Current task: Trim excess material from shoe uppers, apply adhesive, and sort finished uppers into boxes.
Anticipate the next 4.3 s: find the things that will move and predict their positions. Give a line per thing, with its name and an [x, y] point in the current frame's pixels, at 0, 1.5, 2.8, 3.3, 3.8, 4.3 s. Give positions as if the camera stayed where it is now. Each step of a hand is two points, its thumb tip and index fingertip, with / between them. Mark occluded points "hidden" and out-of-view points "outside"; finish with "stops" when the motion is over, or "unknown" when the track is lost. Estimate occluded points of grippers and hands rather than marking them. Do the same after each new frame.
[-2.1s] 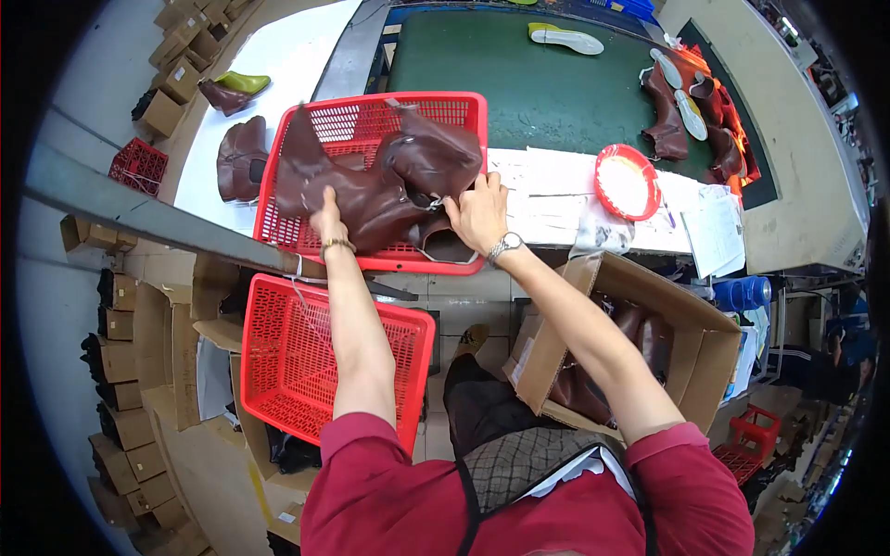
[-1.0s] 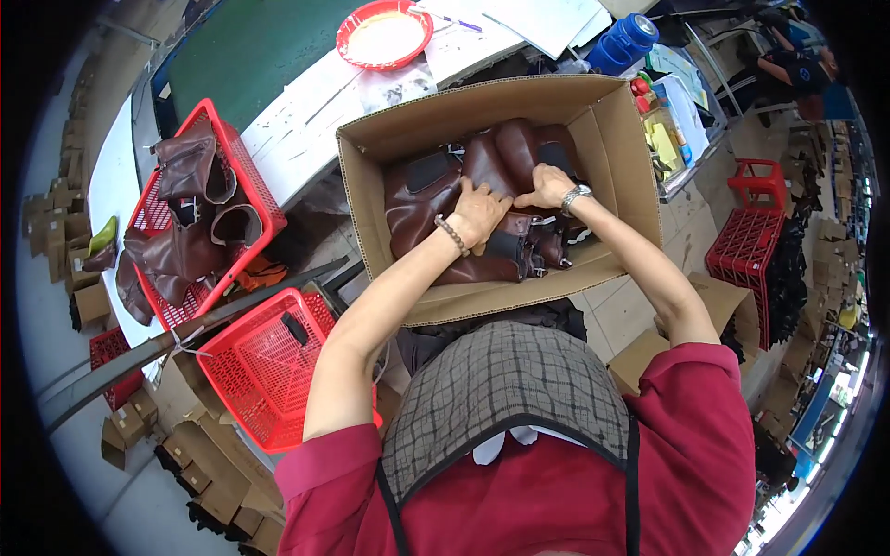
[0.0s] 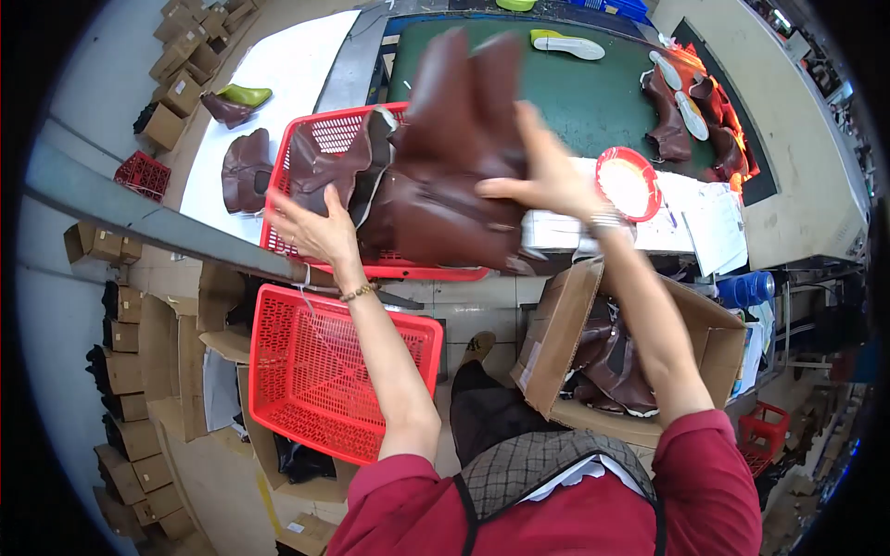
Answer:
bunch of brown leather boot uppers: [452, 174] [400, 180] stops
bunch of brown boot uppers with white edging: hidden [563, 332] [657, 362] [543, 294] [506, 275] [505, 264]
bunch of brown boot uppers with elastic panels: [616, 364] [616, 364] [633, 376] [649, 370] [713, 359] [709, 353]
left hand: [337, 187]/[271, 198] [554, 349]/[565, 301] [619, 351]/[635, 310] [497, 334]/[478, 277] [456, 320]/[443, 272] [452, 317]/[460, 288]
right hand: [488, 206]/[515, 121] [609, 401]/[631, 340] [628, 388]/[626, 343] [673, 393]/[664, 363] [706, 401]/[716, 384] [684, 394]/[696, 373]

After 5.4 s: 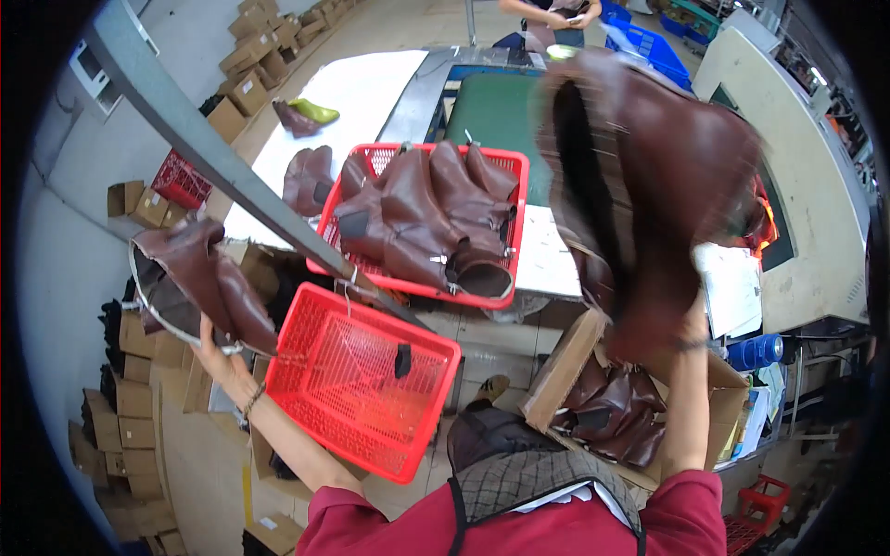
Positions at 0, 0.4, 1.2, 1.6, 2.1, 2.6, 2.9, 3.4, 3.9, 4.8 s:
bunch of brown boot uppers with white edging: [199, 285] [366, 183] stops
bunch of brown boot uppers with elastic panels: [642, 195] [450, 208] stops
bunch of brown zippered boot uppers: [584, 396] [584, 396] [584, 396] [584, 396] [584, 396] [560, 377] [559, 374] [582, 397] [636, 394] [214, 262]
bunch of brown leather boot uppers: [629, 414] [629, 414] [629, 414] [629, 414] [629, 414] [619, 416] [616, 417] [626, 429] [672, 441] [463, 170]
left hand: [213, 310]/[203, 297] [368, 226]/[369, 204] [397, 226]/[381, 179] [391, 213]/[377, 181] [353, 277]/[365, 257] [567, 379]/[552, 343] [567, 374]/[562, 374] [598, 404]/[583, 388] [637, 394]/[632, 381] [209, 272]/[223, 255]
right hand: [656, 245]/[655, 225] [469, 248]/[461, 216] [447, 291]/[433, 213] [441, 293]/[431, 220] [660, 392]/[672, 372] [631, 416]/[654, 404] [631, 420]/[648, 396] [628, 434]/[649, 404] [687, 435]/[693, 416] [533, 157]/[538, 137]

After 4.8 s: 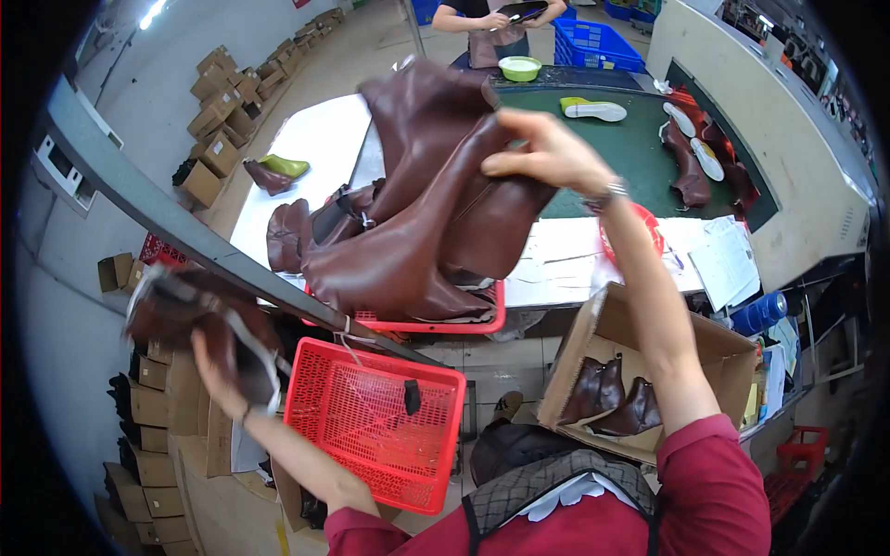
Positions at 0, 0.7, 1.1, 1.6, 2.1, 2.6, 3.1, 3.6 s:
bunch of brown zippered boot uppers: [206, 327] [354, 252] [306, 258] [316, 251] [313, 250] [335, 241] [325, 241] [334, 239]
bunch of brown leather boot uppers: [424, 202] [427, 228] stops
pair of brown leather boot uppers: [615, 399] [615, 399] [615, 399] [605, 407] [602, 389] [592, 395] [510, 157] [397, 224]
left hand: [202, 337]/[213, 319] [375, 273]/[339, 229] [305, 286]/[294, 251] [321, 287]/[311, 251] [318, 282]/[323, 257] [356, 274]/[322, 247] [342, 267]/[316, 246] [347, 261]/[319, 240]
right hand: [490, 175]/[493, 154] [431, 289]/[434, 216] [502, 269]/[498, 225] [645, 411]/[667, 396] [632, 380]/[627, 379] [615, 387]/[620, 380] [644, 176]/[634, 160] [409, 249]/[413, 185]

